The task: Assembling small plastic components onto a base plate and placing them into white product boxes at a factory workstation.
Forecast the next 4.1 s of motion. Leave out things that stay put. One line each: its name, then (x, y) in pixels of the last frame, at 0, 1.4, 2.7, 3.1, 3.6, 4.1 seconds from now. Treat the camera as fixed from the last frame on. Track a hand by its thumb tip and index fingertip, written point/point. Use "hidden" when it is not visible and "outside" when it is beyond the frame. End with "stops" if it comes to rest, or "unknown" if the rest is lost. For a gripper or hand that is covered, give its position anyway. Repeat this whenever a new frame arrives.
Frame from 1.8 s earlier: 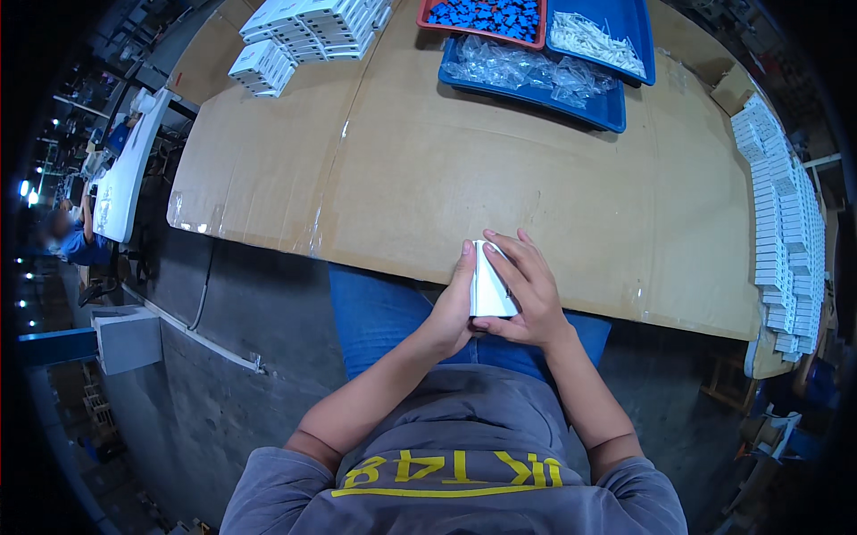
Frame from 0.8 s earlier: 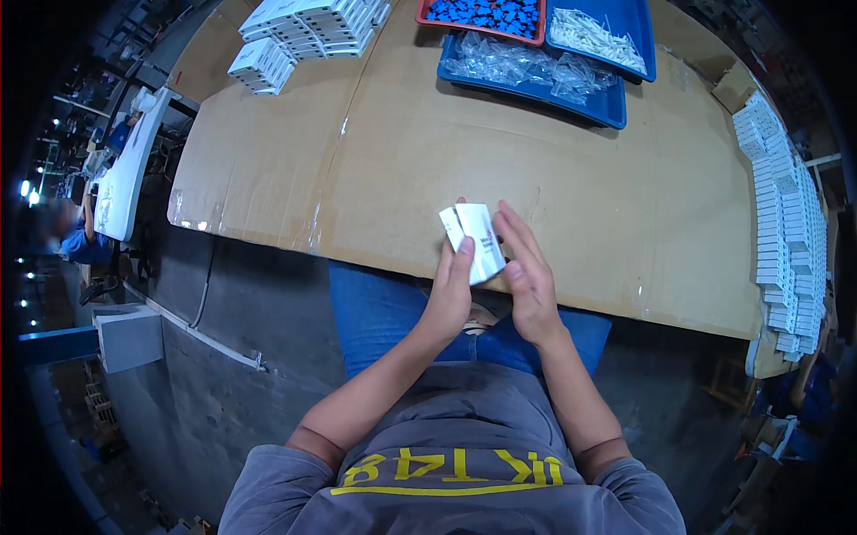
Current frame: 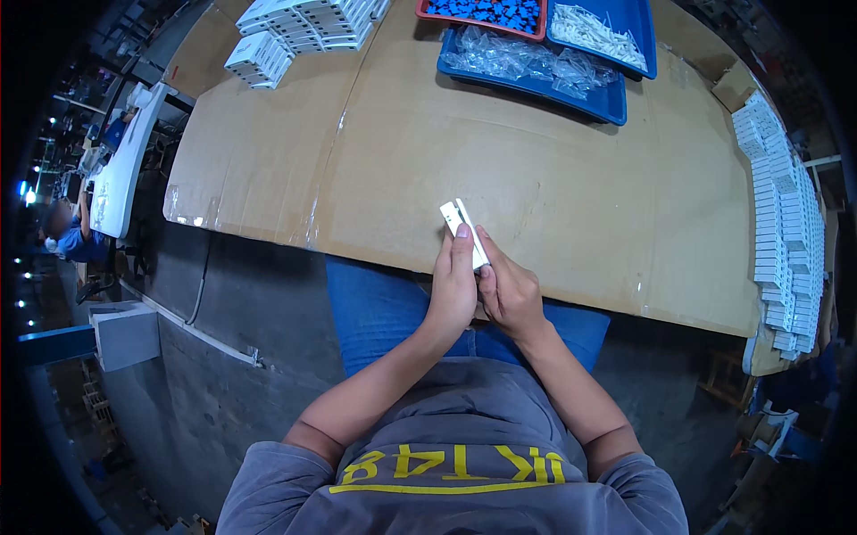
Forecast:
small white product box: (465, 234) (482, 235) (484, 242) (495, 222) (491, 216) (485, 229)
left hand: (458, 226)/(482, 232) (459, 224)/(479, 191) (474, 247)/(482, 199) (497, 236)/(488, 185) (491, 237)/(479, 184) (504, 262)/(469, 179)
right hand: (483, 267)/(485, 232) (482, 280)/(499, 235) (484, 285)/(502, 238) (498, 259)/(510, 216) (503, 250)/(500, 211) (494, 226)/(479, 216)

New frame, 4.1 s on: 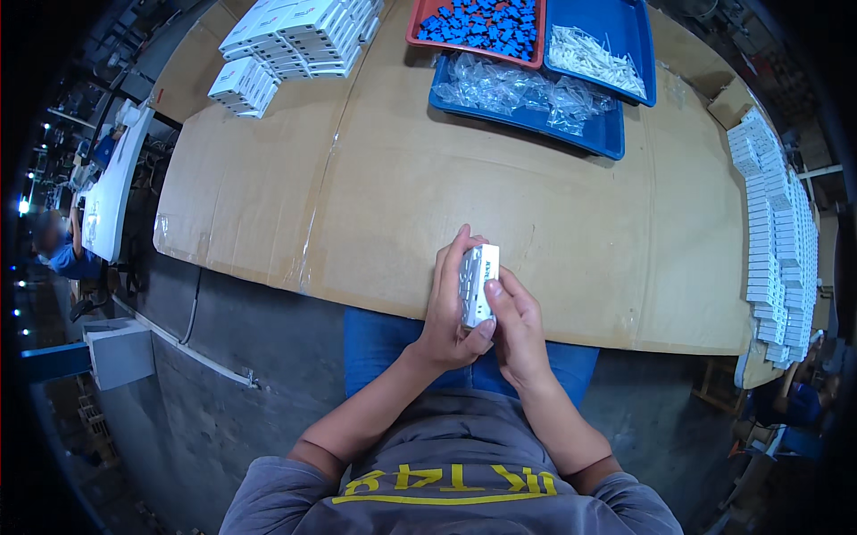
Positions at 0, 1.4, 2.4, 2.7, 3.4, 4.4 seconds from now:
small white product box: (479, 284) (475, 270) (491, 312) (502, 283) (463, 263) (463, 273)
left hand: (499, 323)/(463, 231) (475, 313)/(468, 228) (466, 275)/(513, 281) (520, 309)/(483, 243) (461, 256)/(482, 265) (458, 265)/(480, 279)
right hand: (489, 280)/(473, 264) (490, 288)/(486, 254) (477, 359)/(499, 285) (560, 287)/(507, 250) (478, 298)/(487, 261) (477, 307)/(483, 273)

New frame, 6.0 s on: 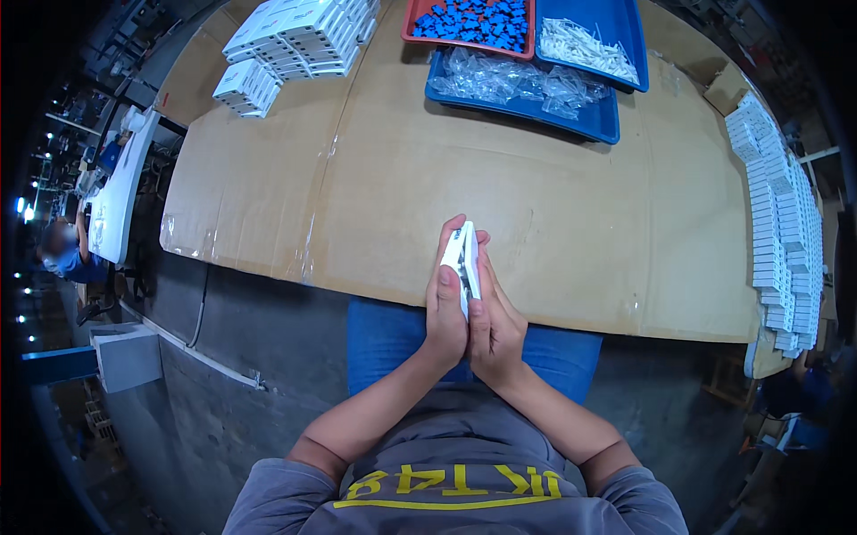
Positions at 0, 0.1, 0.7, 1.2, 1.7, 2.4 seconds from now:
small white product box: (462, 266) (461, 259) (471, 274) (466, 285) (471, 265) (506, 310)
left hand: (440, 266)/(462, 219) (438, 260)/(458, 212) (486, 299)/(465, 227) (452, 304)/(464, 243) (457, 274)/(466, 219) (482, 264)/(522, 277)
right hand: (471, 297)/(483, 254) (469, 293)/(479, 251) (472, 282)/(479, 247) (472, 291)/(474, 255) (497, 281)/(493, 245) (485, 347)/(504, 275)

